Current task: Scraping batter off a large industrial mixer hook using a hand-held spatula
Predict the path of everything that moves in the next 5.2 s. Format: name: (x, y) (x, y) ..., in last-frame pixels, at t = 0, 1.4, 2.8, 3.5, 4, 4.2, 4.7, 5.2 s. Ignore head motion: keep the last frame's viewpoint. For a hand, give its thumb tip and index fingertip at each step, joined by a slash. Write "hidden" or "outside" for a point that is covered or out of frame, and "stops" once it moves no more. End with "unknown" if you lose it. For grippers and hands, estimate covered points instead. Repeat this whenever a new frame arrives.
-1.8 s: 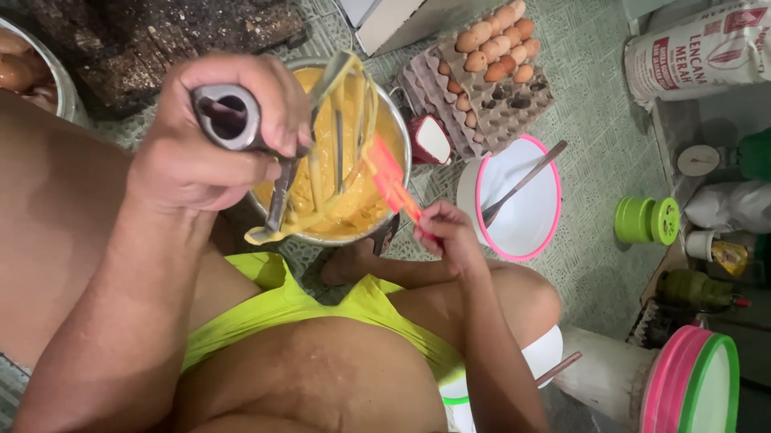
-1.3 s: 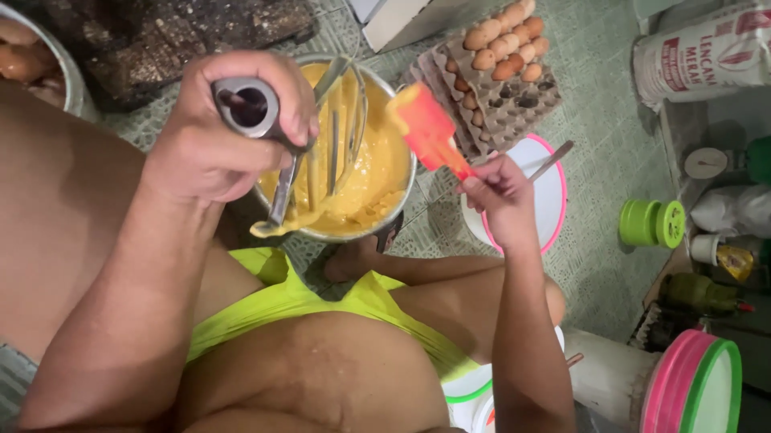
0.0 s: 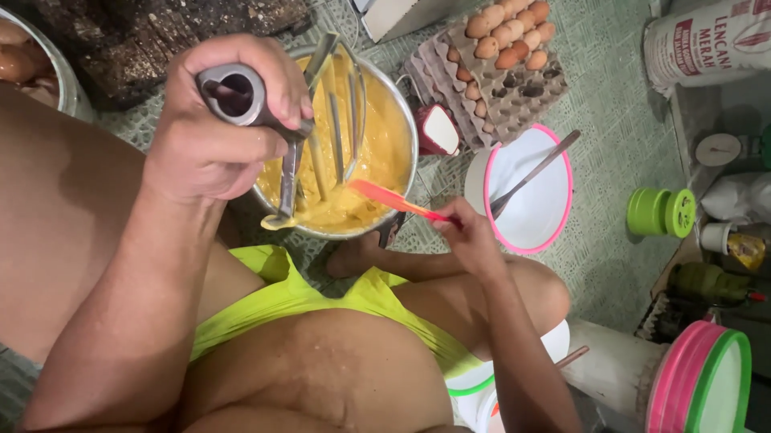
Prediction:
metal mixer paddle: (299, 130) (312, 130) (330, 155) (323, 141) (344, 138) (335, 138) (330, 133) (333, 141)
orange-red spatula: (400, 202) (406, 195) (395, 169) (410, 214) (373, 192) (389, 151) (360, 174) (387, 132)
left hand: (276, 153)/(270, 108) (284, 153)/(286, 117) (305, 182)/(312, 162) (288, 161)/(292, 132) (318, 164)/(313, 135) (311, 158)/(311, 132) (299, 157)/(310, 126) (294, 166)/(305, 133)
right hand: (438, 225)/(438, 221) (453, 228)/(446, 216) (440, 204)/(436, 198) (445, 247)/(438, 230) (403, 240)/(405, 236) (420, 214)/(423, 211) (390, 223)/(395, 223) (402, 185)/(408, 184)

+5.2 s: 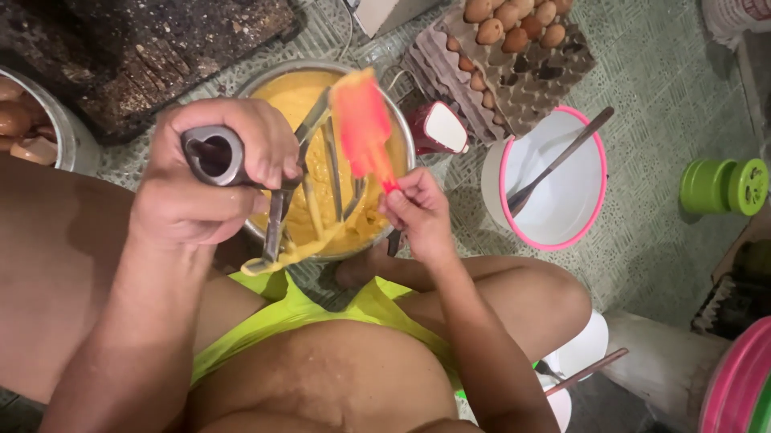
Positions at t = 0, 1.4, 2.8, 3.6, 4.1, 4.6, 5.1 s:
metal mixer paddle: (286, 176) (263, 158) (264, 156) (273, 157) (274, 154) (266, 152) (271, 160)
orange-red spatula: (372, 142) (365, 227) (454, 225) (374, 225) (381, 191) (451, 210) (355, 184)
left hand: (250, 204)/(249, 174) (258, 178)/(256, 151) (248, 175)/(232, 141) (269, 170)/(264, 144) (262, 165)/(259, 132) (242, 168)/(234, 131) (252, 176)/(248, 142)
right hand: (392, 195)/(399, 193) (409, 260)/(409, 260) (488, 248)/(492, 254) (414, 259)/(416, 262) (411, 233)/(413, 237) (496, 246)/(499, 238) (409, 211)/(411, 208)

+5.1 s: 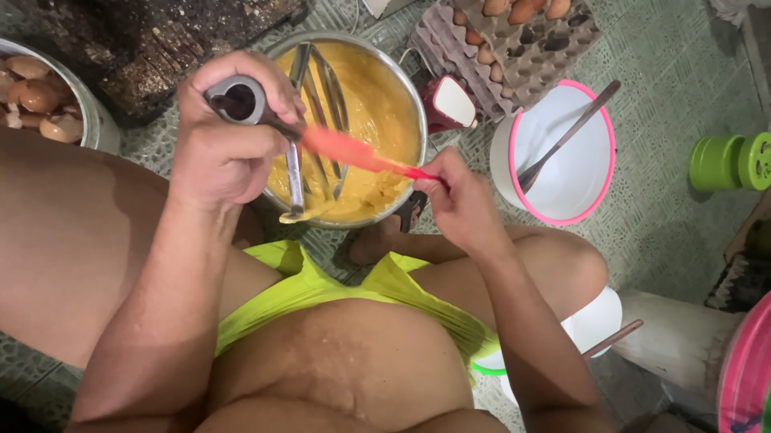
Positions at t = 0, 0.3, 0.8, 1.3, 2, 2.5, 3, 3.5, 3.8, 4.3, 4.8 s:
metal mixer paddle: (293, 130) (287, 119) (291, 115) (286, 113) (296, 118) (294, 117) (293, 110) (283, 102) (291, 112) stops
orange-red spatula: (371, 160) (373, 190) (379, 186) (475, 197) (398, 186) (377, 198) (376, 208) (416, 192) (471, 201) (381, 198) (383, 209)
left hand: (275, 148)/(271, 111) (267, 141)/(256, 100) (287, 137)/(285, 105) (266, 134)/(256, 97) (278, 142)/(270, 100) (276, 139)/(269, 101) (276, 132)/(260, 93) (266, 123)/(255, 90) (267, 140)/(253, 109) (280, 143)/(261, 111) (278, 136)/(263, 104)
right hand: (426, 185)/(429, 182) (422, 207)/(422, 206) (424, 217)/(427, 215) (530, 222)/(524, 210) (446, 205)/(448, 203) (449, 212)/(436, 206) (417, 218)/(420, 220) (459, 214)/(457, 206) (526, 226)/(521, 214) (432, 225)/(435, 221) (431, 239)/(430, 241)

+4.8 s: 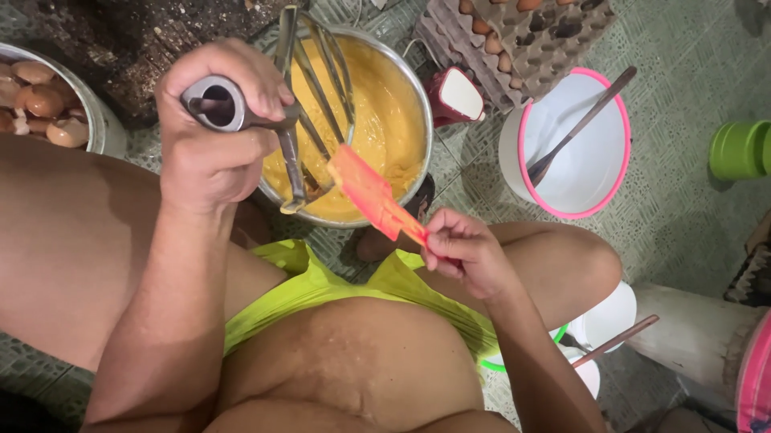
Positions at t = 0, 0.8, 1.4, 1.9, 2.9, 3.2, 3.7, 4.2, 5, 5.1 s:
orange-red spatula: (383, 208) (447, 205) (364, 213) (374, 207) (382, 218) (354, 209) (360, 205) (448, 209) (371, 216) (361, 202)
left hand: (270, 141)/(251, 109) (266, 146)/(244, 117) (281, 159)/(261, 131) (283, 153)/(253, 126) (269, 143)/(246, 115) (272, 140)/(251, 109) (278, 136)/(259, 97) (270, 133)/(247, 100) (281, 135)/(262, 100) (285, 137)/(268, 100)
right hand: (432, 238)/(432, 240) (494, 238)/(485, 219) (423, 236)/(424, 230) (433, 230)/(433, 225) (435, 248)/(432, 247) (410, 244)/(408, 247) (409, 244)/(411, 242) (505, 242)/(493, 228) (425, 248)/(424, 248) (413, 240)/(412, 241)

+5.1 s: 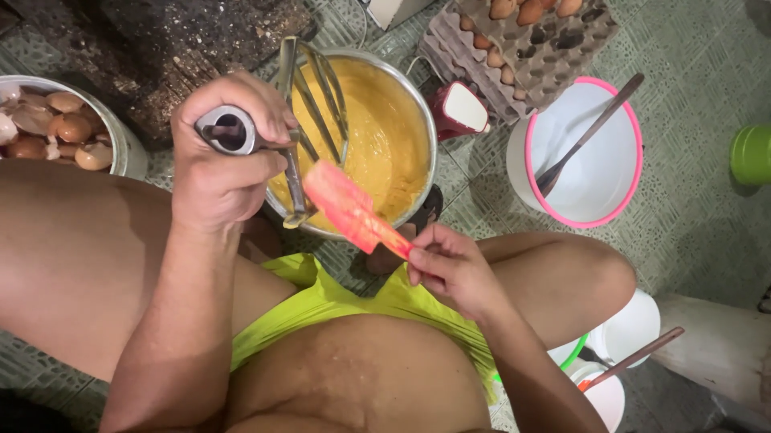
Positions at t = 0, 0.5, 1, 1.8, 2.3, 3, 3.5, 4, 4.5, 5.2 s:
metal mixer paddle: (289, 133) (287, 133) (282, 128) (288, 134) (292, 140) (280, 156) (294, 149) (273, 144) (284, 148) (294, 150)
orange-red spatula: (363, 220) (363, 227) (417, 211) (379, 154) (393, 174) (424, 167) (369, 231) (418, 209) (430, 206) (403, 192)
left hand: (281, 166)/(262, 134) (281, 160)/(262, 129) (273, 157)/(253, 125) (271, 159)/(247, 124) (270, 172)/(248, 140) (259, 179)/(228, 136) (289, 170)/(255, 146) (249, 126)/(232, 122) (193, 80)/(223, 134) (194, 85)/(228, 142)
right hand: (415, 255)/(414, 256) (413, 265)/(417, 262) (460, 249)/(458, 231) (422, 209)/(423, 204) (440, 223)/(440, 222) (454, 208)/(465, 205) (428, 247)/(438, 246) (462, 234)/(460, 228) (471, 246)/(472, 235) (435, 233)/(440, 231)

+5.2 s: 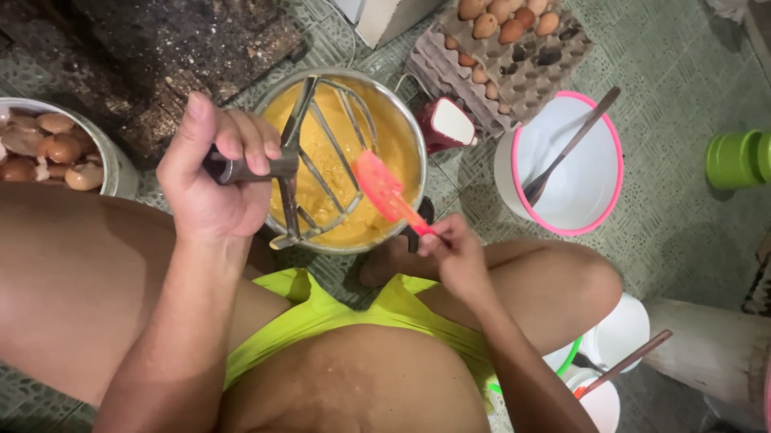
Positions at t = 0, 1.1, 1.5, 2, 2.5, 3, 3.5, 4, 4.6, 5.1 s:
metal mixer paddle: (288, 162) (258, 156) (264, 157) (266, 160) (259, 152) (267, 157) (263, 156) (262, 155) (265, 153) (275, 153)
orange-red spatula: (395, 200) (473, 215) (351, 224) (344, 230) (430, 222) (363, 232) (363, 234) (367, 238) (356, 237) (401, 214)
left hand: (188, 101)/(222, 156) (134, 102)/(175, 158) (142, 103)/(183, 155) (152, 106)/(191, 160) (137, 98)/(183, 153) (155, 104)/(191, 156) (138, 100)/(178, 158) (153, 101)/(183, 154) (177, 103)/(204, 155) (179, 105)/(200, 158)
right hand: (428, 239)/(433, 237) (526, 252)/(515, 235) (407, 264)/(411, 259) (400, 264)/(399, 266) (478, 254)/(468, 241) (415, 256)/(417, 252) (416, 261)/(418, 257) (421, 265)/(424, 262) (417, 259)/(419, 258) (443, 249)/(445, 249)

